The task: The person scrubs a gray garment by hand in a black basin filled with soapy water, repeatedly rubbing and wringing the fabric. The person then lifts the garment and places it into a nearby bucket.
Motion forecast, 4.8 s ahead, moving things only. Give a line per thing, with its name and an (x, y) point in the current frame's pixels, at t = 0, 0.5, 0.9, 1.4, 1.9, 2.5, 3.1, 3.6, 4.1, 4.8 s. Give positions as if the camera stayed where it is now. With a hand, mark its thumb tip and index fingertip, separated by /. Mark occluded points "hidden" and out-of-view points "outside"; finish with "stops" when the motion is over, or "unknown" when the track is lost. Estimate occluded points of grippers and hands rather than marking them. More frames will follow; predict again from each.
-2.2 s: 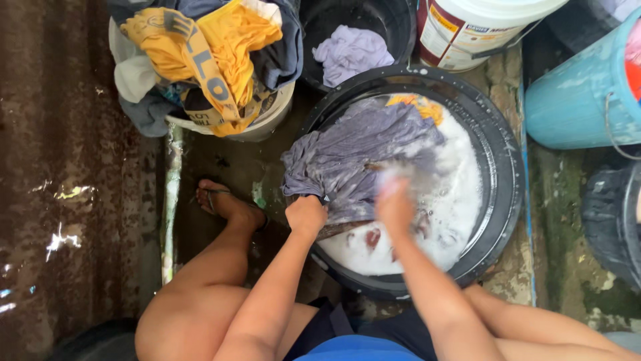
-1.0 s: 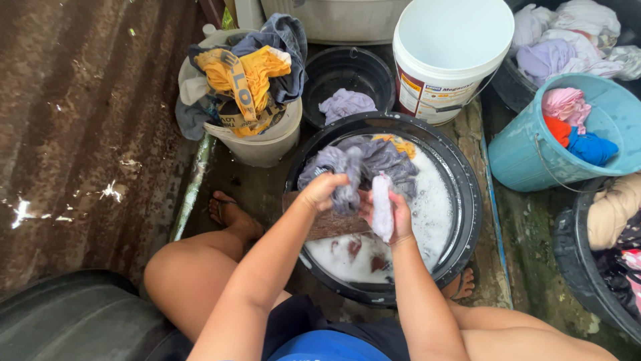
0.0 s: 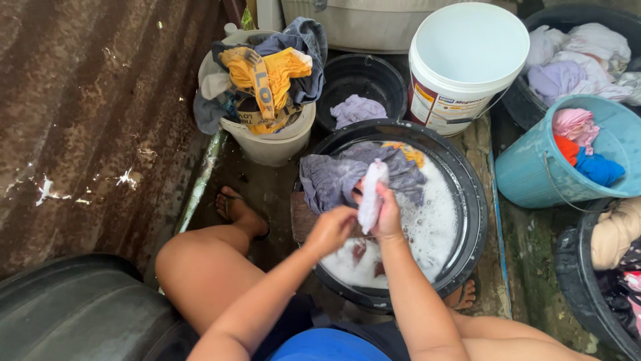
gray-purple garment: (356, 175) (364, 168) (349, 169) (353, 166) (384, 174) (373, 179) (371, 178) (372, 183) (372, 181) (375, 178)
pale lilac soap bar in mesh: (372, 196) (343, 202) (382, 170) (409, 180) (479, 167) (431, 172) (391, 177) (397, 195) (374, 201) (372, 194)
left hand: (353, 222)/(358, 212) (350, 183)/(333, 171) (333, 178)/(331, 174) (349, 165)/(341, 151) (306, 153)/(305, 157) (316, 197)/(300, 190) (306, 204)/(299, 205) stops
right hand: (381, 186)/(366, 180) (340, 202)/(335, 186) (392, 161)/(379, 157) (428, 166)/(415, 160) (479, 148)/(473, 157) (419, 218)/(437, 222) (382, 180)/(391, 179) (388, 198)/(396, 194) (366, 203)/(376, 198) (370, 199)/(375, 200)

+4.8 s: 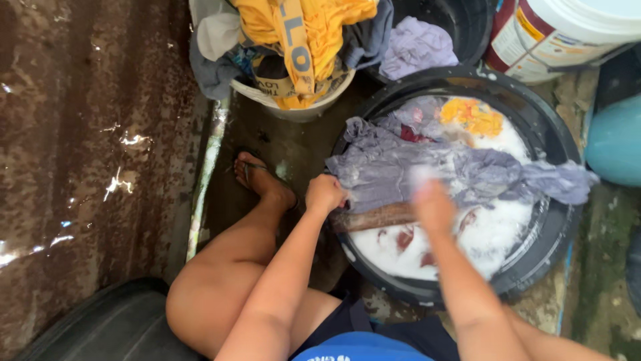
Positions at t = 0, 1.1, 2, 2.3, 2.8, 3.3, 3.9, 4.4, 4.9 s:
gray-purple garment: (436, 170) (455, 180) (453, 168) stops
pale lilac soap bar in mesh: (423, 180) (522, 139) (407, 189) (423, 186) (486, 212) (434, 204) (398, 196) (430, 189) (430, 204)
left hand: (341, 194)/(338, 195) (378, 190)/(392, 177) (363, 204)/(360, 200) (360, 202)/(357, 200) (369, 211)/(363, 203) (366, 211)/(371, 209) (363, 208)/(366, 207) (370, 212)/(368, 209) (368, 223)/(372, 223)
right hand: (420, 188)/(425, 186) (493, 152)/(519, 147) (398, 196)/(410, 185) (416, 197)/(423, 192) (474, 213)/(494, 208) (433, 213)/(449, 201) (402, 197)/(407, 197) (429, 191)/(435, 188) (434, 195)/(429, 195)

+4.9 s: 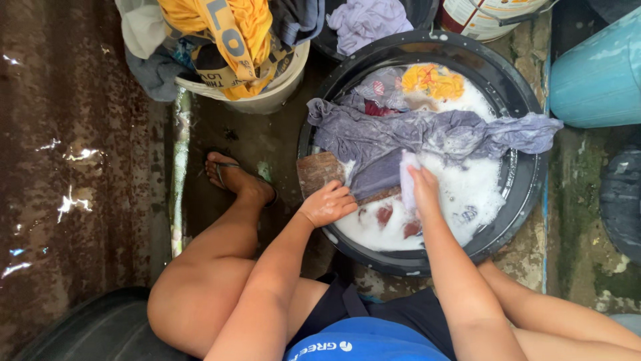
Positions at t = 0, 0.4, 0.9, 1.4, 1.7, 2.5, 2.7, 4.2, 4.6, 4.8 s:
gray-purple garment: (413, 137) (407, 134) (409, 139) (414, 133) (417, 141) (558, 297) (558, 297) (437, 165) (432, 170) (424, 170)
pale lilac soap bar in mesh: (409, 178) (423, 156) (441, 183) (357, 186) (402, 169) (427, 152) (429, 160) (396, 193) (408, 190) (412, 190)
left hand: (346, 207)/(350, 207) (338, 181)/(350, 173) (343, 198)/(349, 194) (342, 199)/(348, 193) (342, 201)/(345, 196) (479, 194)/(544, 213) (433, 179)/(436, 165) (369, 182)/(366, 183) (387, 185)/(385, 189) (386, 179)/(386, 183)
right hand: (411, 168)/(407, 170) (426, 152)/(421, 153) (434, 187)/(449, 180) (382, 187)/(387, 182) (392, 179)/(399, 171) (418, 158)/(438, 149) (410, 171)/(426, 162) (387, 189)/(382, 184) (396, 187)/(400, 176) (398, 193)/(405, 173)

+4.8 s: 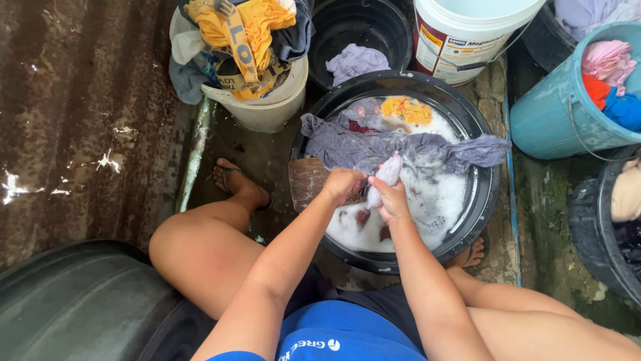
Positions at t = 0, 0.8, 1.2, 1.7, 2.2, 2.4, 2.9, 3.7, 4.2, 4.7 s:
gray-purple garment: (386, 148) (400, 154) (400, 154) (400, 154) (377, 153) (371, 143) (342, 147) (368, 146) (358, 142) (378, 131)
pale lilac soap bar in mesh: (385, 178) (402, 168) (375, 158) (370, 163) (352, 174) (380, 165) (422, 150) (447, 177) (434, 155) (536, 135)
left hand: (364, 171)/(364, 174) (363, 159)/(359, 156) (355, 159)/(362, 153) (335, 165)/(340, 162) (351, 144)/(354, 144) (347, 136)/(347, 122) (306, 100)/(308, 103) (314, 161)/(322, 164) (298, 169)/(307, 168) (296, 153)/(302, 150)
right hand: (372, 179)/(380, 166) (385, 175)/(402, 169) (358, 162)/(376, 155) (354, 167)/(365, 154) (336, 190)/(340, 170) (368, 170)/(371, 161) (416, 140)/(420, 128) (433, 176)/(451, 178) (423, 159)/(445, 148) (519, 143)/(524, 127)

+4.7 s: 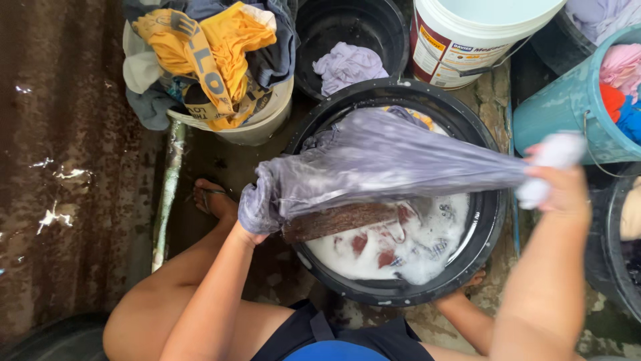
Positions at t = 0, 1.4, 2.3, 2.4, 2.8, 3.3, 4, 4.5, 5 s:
gray-purple garment: (371, 168) (350, 169) (355, 163) (356, 161) (351, 163) (360, 172) (363, 175) (355, 167) (349, 168)
pale lilac soap bar in mesh: (550, 165) (378, 233) (314, 212) (339, 209) (322, 221) (421, 200) (421, 230) (321, 210) (326, 213)
left hand: (276, 190)/(283, 184) (296, 199)/(289, 201) (303, 188)/(292, 202) (307, 196)/(290, 201) (300, 208)/(288, 205) (301, 178)/(304, 180) (309, 192)/(309, 197) (296, 196)/(296, 194) (291, 204)/(290, 202)
right hand: (530, 173)/(536, 154) (378, 236)/(371, 222) (326, 202)/(332, 188) (337, 199)/(345, 184) (367, 199)/(378, 187) (428, 197)/(428, 192) (434, 223)/(429, 221) (344, 203)/(351, 190) (380, 190)/(388, 186)

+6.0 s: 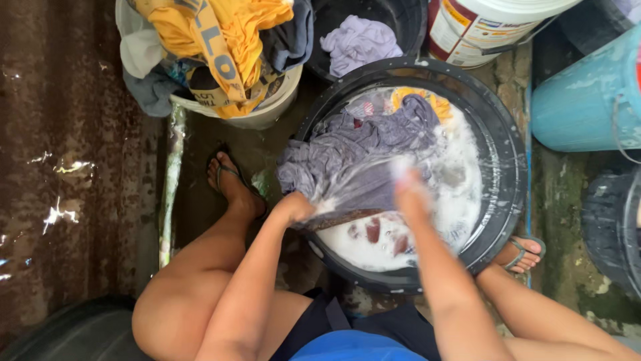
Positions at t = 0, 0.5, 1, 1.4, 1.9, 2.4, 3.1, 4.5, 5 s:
gray-purple garment: (359, 158) (356, 157) (361, 161) (367, 160) (366, 166) (367, 168) (365, 163) (381, 200) (487, 171)
pale lilac soap bar in mesh: (405, 172) (375, 169) (398, 182) (360, 203) (403, 199) (448, 195) (368, 181) (498, 317) (498, 317)
left hand: (318, 213)/(306, 210) (317, 191)/(317, 197) (320, 208)/(308, 208) (322, 203)/(311, 204) (325, 202)/(323, 197) (329, 199)/(321, 191) (326, 214)/(314, 210) (332, 210)/(332, 182) (338, 152)/(341, 145)
right hand: (397, 186)/(401, 184) (371, 179)/(380, 163) (398, 192)/(408, 188) (386, 192)/(379, 202) (450, 195)/(463, 186) (440, 195)/(457, 188) (362, 191)/(375, 182) (432, 205)/(433, 170) outside

